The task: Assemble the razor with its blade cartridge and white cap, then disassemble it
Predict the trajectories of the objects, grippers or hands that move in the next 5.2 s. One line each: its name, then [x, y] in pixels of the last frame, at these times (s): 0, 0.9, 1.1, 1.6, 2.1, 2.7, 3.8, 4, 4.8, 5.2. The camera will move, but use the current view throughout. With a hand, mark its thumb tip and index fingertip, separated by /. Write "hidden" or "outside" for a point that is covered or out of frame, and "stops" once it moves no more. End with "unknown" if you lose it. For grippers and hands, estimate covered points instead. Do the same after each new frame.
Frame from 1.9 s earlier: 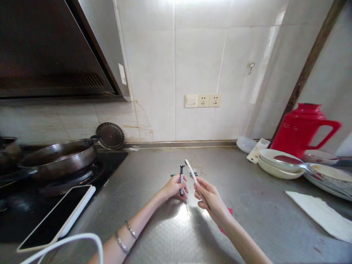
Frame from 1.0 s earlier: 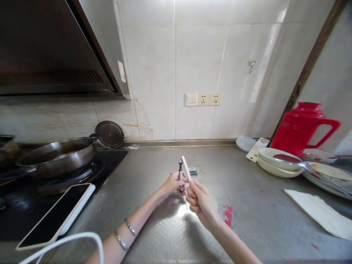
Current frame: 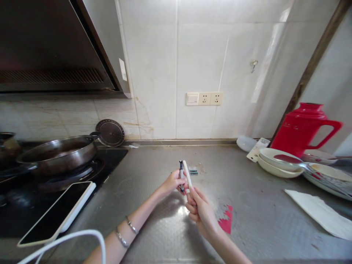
black and silver razor handle: [181, 175] [183, 176] [182, 175] [183, 176] [181, 172] [180, 170] stops
white toothbrush: [190, 183] [189, 181] [188, 183] [195, 180] [199, 179] [194, 175] [191, 179] [195, 176] [192, 175] [192, 175]
left hand: [189, 181]/[187, 178] [189, 184]/[187, 179] [188, 183]/[186, 178] [189, 181]/[187, 178] [184, 169]/[183, 176] [185, 170]/[184, 172] stops
right hand: [191, 185]/[189, 190] [189, 186]/[189, 194] [187, 186]/[186, 192] [195, 188]/[190, 186] [199, 184]/[198, 174] [192, 178]/[193, 166] [190, 183]/[192, 172] [192, 181]/[195, 170] [188, 181]/[192, 170] [187, 184]/[192, 170]

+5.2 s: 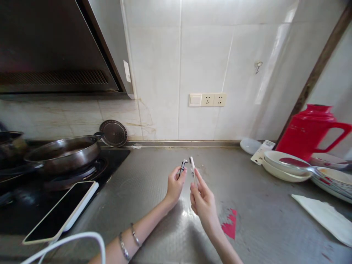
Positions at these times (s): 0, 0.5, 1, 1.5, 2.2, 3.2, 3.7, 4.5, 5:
black and silver razor handle: [180, 172] [180, 172] [180, 172] [183, 173] stops
white toothbrush: [195, 177] [192, 182] [193, 180] [205, 173] [196, 174] [197, 176] stops
left hand: [187, 170]/[186, 171] [187, 170]/[187, 172] [186, 170]/[187, 173] [189, 172]/[187, 173] [187, 172]/[190, 178] stops
right hand: [190, 186]/[195, 172] [189, 188]/[193, 174] [189, 188]/[193, 175] [202, 180]/[205, 166] [200, 185]/[193, 172] [201, 185]/[196, 172] [203, 188]/[198, 174] stops

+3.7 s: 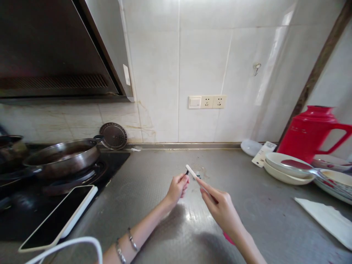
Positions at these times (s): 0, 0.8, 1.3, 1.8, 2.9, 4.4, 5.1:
black and silver razor handle: [184, 180] [185, 180] [183, 179] [179, 176] [180, 178] [179, 174] [180, 177]
white toothbrush: [199, 181] [200, 181] [198, 181] [193, 184] [193, 180] [199, 164] [196, 173]
right hand: [203, 192]/[198, 178] [204, 192]/[199, 178] [202, 192]/[197, 179] [196, 195]/[191, 181] [195, 191]/[192, 176] [199, 165]/[194, 164] [197, 172]/[196, 179]

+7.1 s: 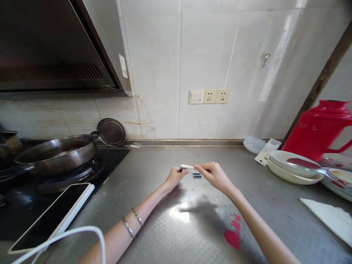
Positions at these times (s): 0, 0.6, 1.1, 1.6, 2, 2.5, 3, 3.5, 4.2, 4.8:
black and silver razor handle: [179, 172] [179, 172] [179, 172] [178, 172] [179, 173] [179, 174] [179, 173] [178, 180] [180, 187] [180, 187]
left hand: [190, 171]/[183, 178] [190, 170]/[183, 178] [190, 170]/[183, 178] [189, 170]/[183, 178] [189, 170]/[182, 178] [189, 172]/[182, 178] [187, 171]/[183, 175] [182, 171]/[182, 176] [182, 177]/[183, 183] [182, 177]/[182, 183]
right hand: [196, 167]/[205, 179] [196, 167]/[205, 179] [196, 169]/[206, 180] [196, 168]/[205, 180] [196, 167]/[205, 179] [194, 171]/[202, 181] [199, 164]/[198, 171] [196, 170]/[189, 165] [193, 174]/[187, 171] [195, 173]/[189, 170]

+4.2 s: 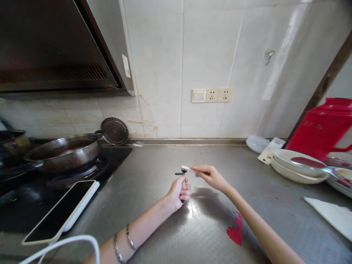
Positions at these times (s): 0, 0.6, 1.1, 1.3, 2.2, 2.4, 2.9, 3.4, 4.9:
black and silver razor handle: [183, 185] [183, 185] [182, 185] [182, 184] [184, 187] [184, 187] [184, 186] [182, 179] [177, 174]
white toothbrush: [196, 171] [198, 170] [199, 170] [196, 171] [197, 171] [200, 170] [197, 172] [202, 164] [193, 188]
left hand: [185, 175]/[186, 181] [185, 174]/[185, 181] [185, 176]/[185, 181] [184, 176]/[185, 181] [186, 177]/[187, 183] [187, 178]/[187, 184] [186, 178]/[187, 184] [184, 171]/[185, 178] [181, 165]/[180, 172]
right hand: [196, 172]/[190, 169] [197, 171]/[192, 168] [198, 171]/[193, 168] [197, 172]/[191, 169] [198, 172]/[193, 170] [199, 171]/[194, 169] [199, 173]/[193, 170] [202, 168]/[198, 160] unknown

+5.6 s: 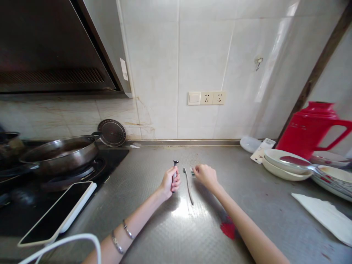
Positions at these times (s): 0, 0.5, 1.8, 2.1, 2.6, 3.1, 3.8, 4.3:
teal razor blade cartridge: [194, 173] [194, 173] [194, 173] [194, 173] [194, 173] [195, 174] [186, 171] [184, 169]
left hand: [178, 166]/[177, 173] [179, 167]/[178, 174] [179, 168]/[179, 175] [180, 168]/[179, 175] [180, 168]/[179, 175] [180, 168]/[179, 175] [185, 173]/[182, 171] [181, 169]/[178, 171]
right hand: [194, 169]/[196, 174] [197, 172]/[194, 172] [196, 173]/[196, 174] [196, 173]/[196, 174] [196, 173]/[194, 175] [196, 172]/[195, 174] [189, 170]/[188, 174] [189, 172]/[185, 168]

